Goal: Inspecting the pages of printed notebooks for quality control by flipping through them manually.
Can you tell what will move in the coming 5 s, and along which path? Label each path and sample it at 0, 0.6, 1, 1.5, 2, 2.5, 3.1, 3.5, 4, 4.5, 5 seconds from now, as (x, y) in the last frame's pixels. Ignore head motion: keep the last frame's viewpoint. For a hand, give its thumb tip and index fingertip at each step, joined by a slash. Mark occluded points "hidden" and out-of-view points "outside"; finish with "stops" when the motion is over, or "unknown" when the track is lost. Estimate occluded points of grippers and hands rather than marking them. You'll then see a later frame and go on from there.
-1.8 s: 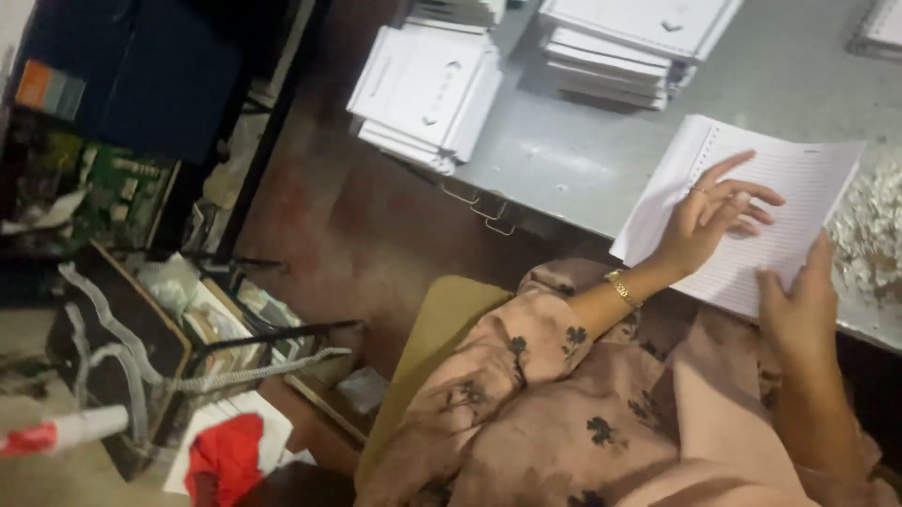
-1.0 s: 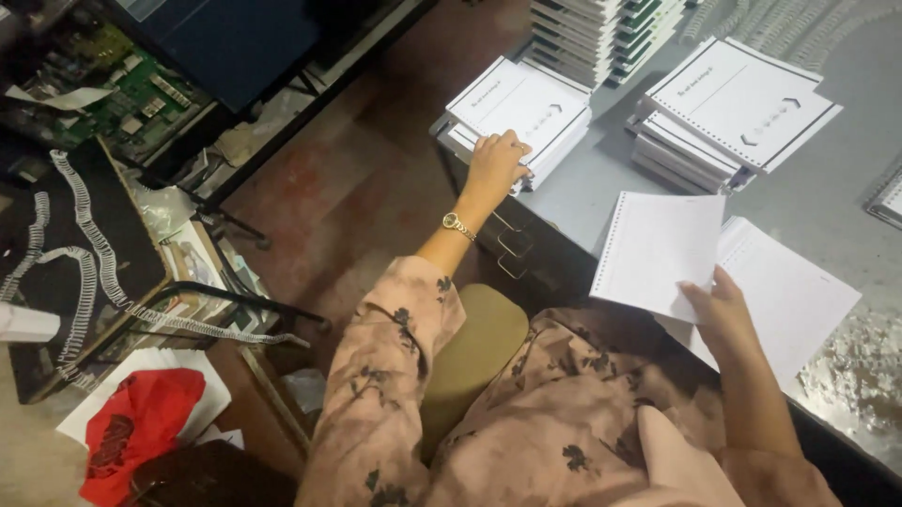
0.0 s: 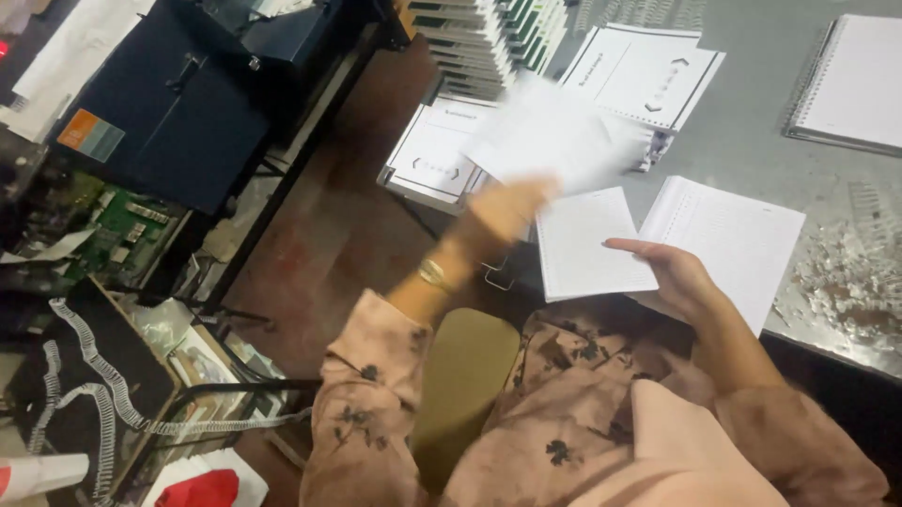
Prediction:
bunch of lined punched pages: (592, 244) (615, 228) (580, 205) (550, 180) (551, 152) (529, 177) hidden hidden hidden hidden hidden
printed notebook title sheets: (552, 138) (588, 277) (599, 273) (580, 203) (579, 209) (586, 208) (570, 216) (579, 194) (571, 199) (570, 206) (577, 207)
left hand: (539, 208)/(550, 195) (533, 232)/(511, 191) (545, 260)/(543, 243) (533, 207)/(515, 200) (527, 209)/(521, 204) (479, 194)/(530, 222) (530, 217)/(518, 213) (525, 207)/(518, 199) (521, 210)/(506, 194) (531, 209)/(514, 190) (532, 222)/(511, 202)
right hand: (640, 239)/(614, 227) (642, 272)/(630, 271) (644, 245)/(618, 216) (624, 185)/(634, 158) (618, 155)/(619, 144) (639, 159)/(637, 148) (614, 189)/(622, 176) (633, 196)/(642, 186) (613, 215)/(636, 173) (610, 215)/(617, 198) (609, 219)/(615, 208)

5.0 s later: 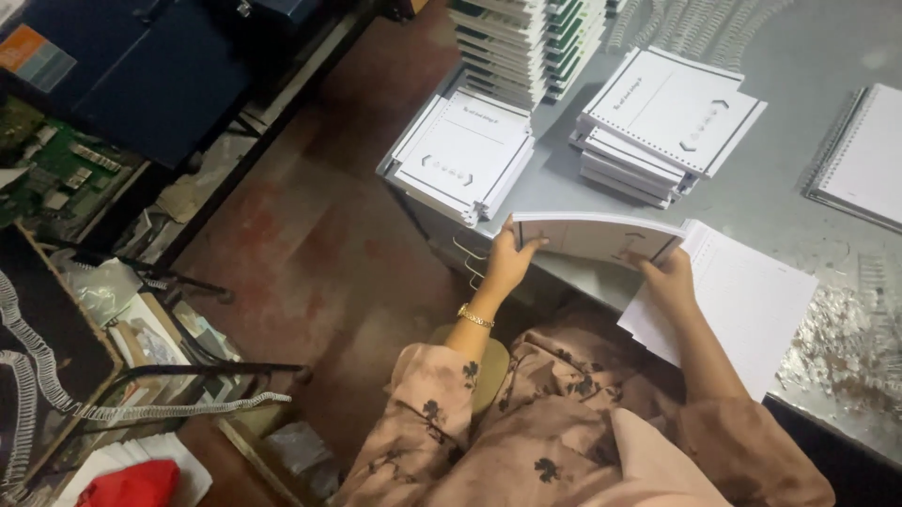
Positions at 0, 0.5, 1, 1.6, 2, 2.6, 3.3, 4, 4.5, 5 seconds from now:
printed notebook title sheets: (596, 239) (598, 237) (608, 244) (674, 104) (661, 115) stops
printed notebook title sheets: (462, 149) (462, 149) (462, 149) (462, 149) (462, 149) (462, 149) (462, 149) (462, 149) (461, 142) (479, 142)
left hand: (543, 245)/(522, 219) (550, 238)/(525, 211) (544, 235)/(533, 214) (535, 225)/(543, 223) (454, 194)/(462, 193) (438, 190)/(426, 175) (417, 184)/(423, 175) (416, 187)/(421, 177) (413, 187)/(420, 178) (400, 182)/(411, 177)
right hand: (624, 255)/(631, 245) (642, 247)/(657, 207) (656, 238)/(644, 223) (691, 137)/(705, 149) unknown

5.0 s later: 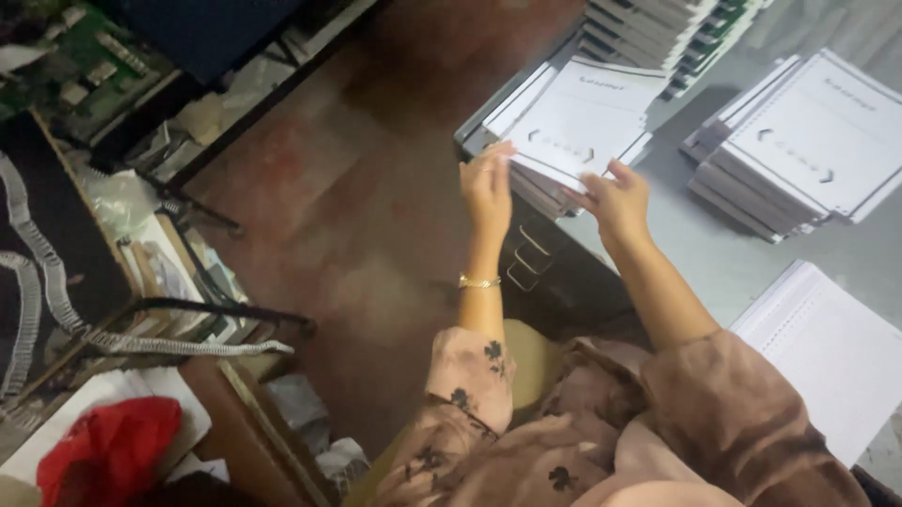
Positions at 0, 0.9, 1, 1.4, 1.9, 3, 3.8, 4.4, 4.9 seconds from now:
printed notebook title sheets: (581, 124) (657, 257) stops
sheaf of lined punched pages: (825, 345) (825, 345) (825, 345) (812, 370) (816, 365) (827, 406) (821, 359) (838, 346) (836, 345)
left hand: (500, 156)/(513, 152) (688, 249)/(705, 252) (755, 339)/(776, 331) (796, 381)/(797, 336) (788, 385)/(795, 340) (841, 397)/(805, 412) (831, 316)/(845, 311) (827, 336)/(830, 357) (821, 348)/(832, 359)
right hand: (584, 175)/(605, 160) (773, 408)/(773, 389) (862, 449)/(867, 436) (843, 450)/(877, 438) (862, 411)/outside (892, 443)/(888, 450) (873, 389)/(900, 367) (871, 345)/outside (853, 353)/outside

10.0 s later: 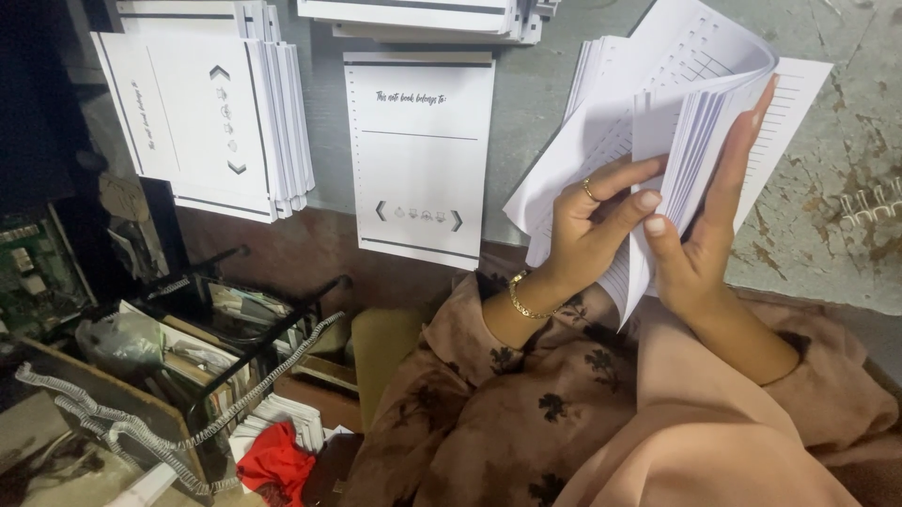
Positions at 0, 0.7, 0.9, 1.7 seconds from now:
sheaf of lined punched pages: (684, 144) (687, 154) (698, 163) (658, 251)
left hand: (651, 198)/(657, 164) (650, 180)/(649, 169) (651, 168)/(648, 160) (611, 252)/(666, 157)
right hand: (656, 209)/(751, 121) (668, 209)/(765, 114) (695, 217)/(799, 126) (662, 310)/(687, 220)

